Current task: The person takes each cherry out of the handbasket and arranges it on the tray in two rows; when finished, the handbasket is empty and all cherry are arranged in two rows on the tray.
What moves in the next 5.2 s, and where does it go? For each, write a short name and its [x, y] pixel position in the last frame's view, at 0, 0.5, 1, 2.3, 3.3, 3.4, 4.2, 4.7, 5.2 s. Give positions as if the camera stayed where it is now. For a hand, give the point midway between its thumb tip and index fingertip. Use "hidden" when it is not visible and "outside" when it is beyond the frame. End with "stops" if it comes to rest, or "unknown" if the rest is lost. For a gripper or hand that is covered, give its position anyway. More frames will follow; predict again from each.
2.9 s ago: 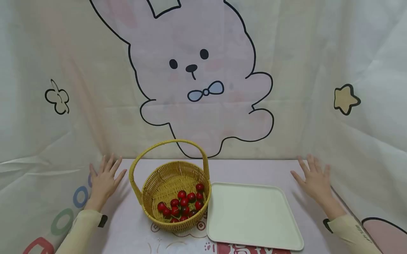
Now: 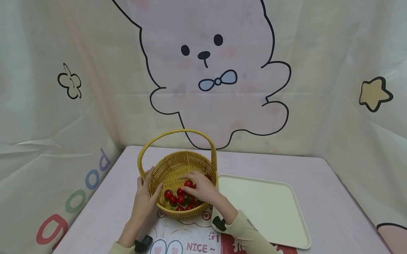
red cherry: [169, 195] [169, 195] [168, 195] [171, 187] [185, 180] [187, 178] [203, 176] [216, 173] [224, 175]
right hand: [182, 184] [169, 190] [166, 195] [170, 189] [184, 182] [186, 180] [204, 176] [218, 175] [227, 177]

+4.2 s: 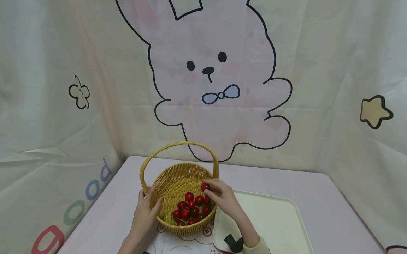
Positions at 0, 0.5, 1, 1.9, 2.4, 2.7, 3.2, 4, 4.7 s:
red cherry: [205, 187] [218, 185] [226, 187] [229, 193] [227, 198] stops
right hand: [206, 187] [220, 187] [229, 189] [231, 196] [229, 201] [229, 203] [228, 203] [230, 202] [227, 192]

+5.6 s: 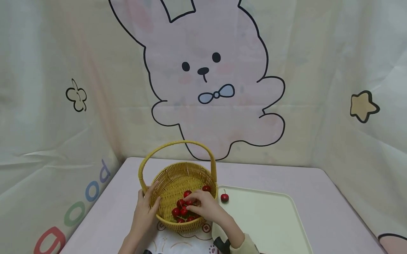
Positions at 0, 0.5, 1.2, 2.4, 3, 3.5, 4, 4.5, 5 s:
red cherry: [176, 212] [176, 212] [175, 212] [187, 195] [202, 192] [216, 189] [227, 185] [232, 186] [234, 192]
right hand: [187, 206] [178, 207] [175, 215] [186, 197] [201, 193] [218, 192] [229, 187] [234, 188] [237, 195]

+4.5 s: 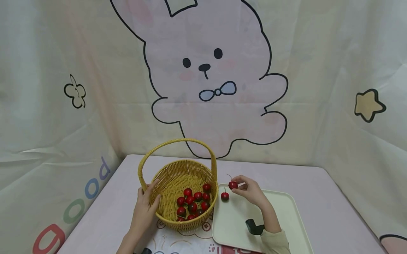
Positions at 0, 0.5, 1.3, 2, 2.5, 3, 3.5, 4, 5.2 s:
red cherry: [233, 185] [235, 191] [234, 196] stops
left hand: [160, 189] [161, 189] [155, 187] [147, 170] stops
right hand: [235, 187] [237, 194] [236, 198] [236, 199] [236, 198] [237, 197] [233, 185] [216, 187] [182, 209]

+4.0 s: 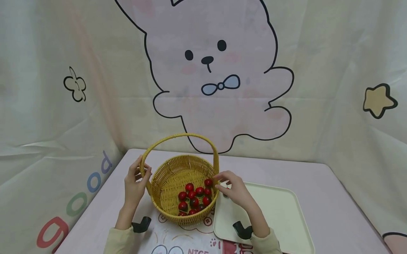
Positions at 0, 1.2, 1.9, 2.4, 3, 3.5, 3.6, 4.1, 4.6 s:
red cherry: [182, 206] [182, 206] [182, 206] [180, 198] [182, 182] [187, 180] [189, 180] [201, 179] [213, 179]
right hand: [218, 183] [183, 205] [182, 209] [180, 200] [183, 184] [187, 182] [189, 182] [202, 181] [215, 181]

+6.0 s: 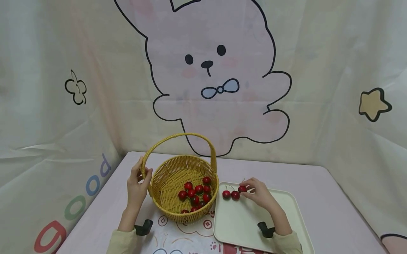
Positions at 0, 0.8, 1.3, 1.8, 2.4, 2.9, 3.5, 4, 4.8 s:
right hand: [244, 191] [246, 197] [245, 197] [247, 192] [243, 187] [229, 188] [207, 195] [194, 197] [182, 196]

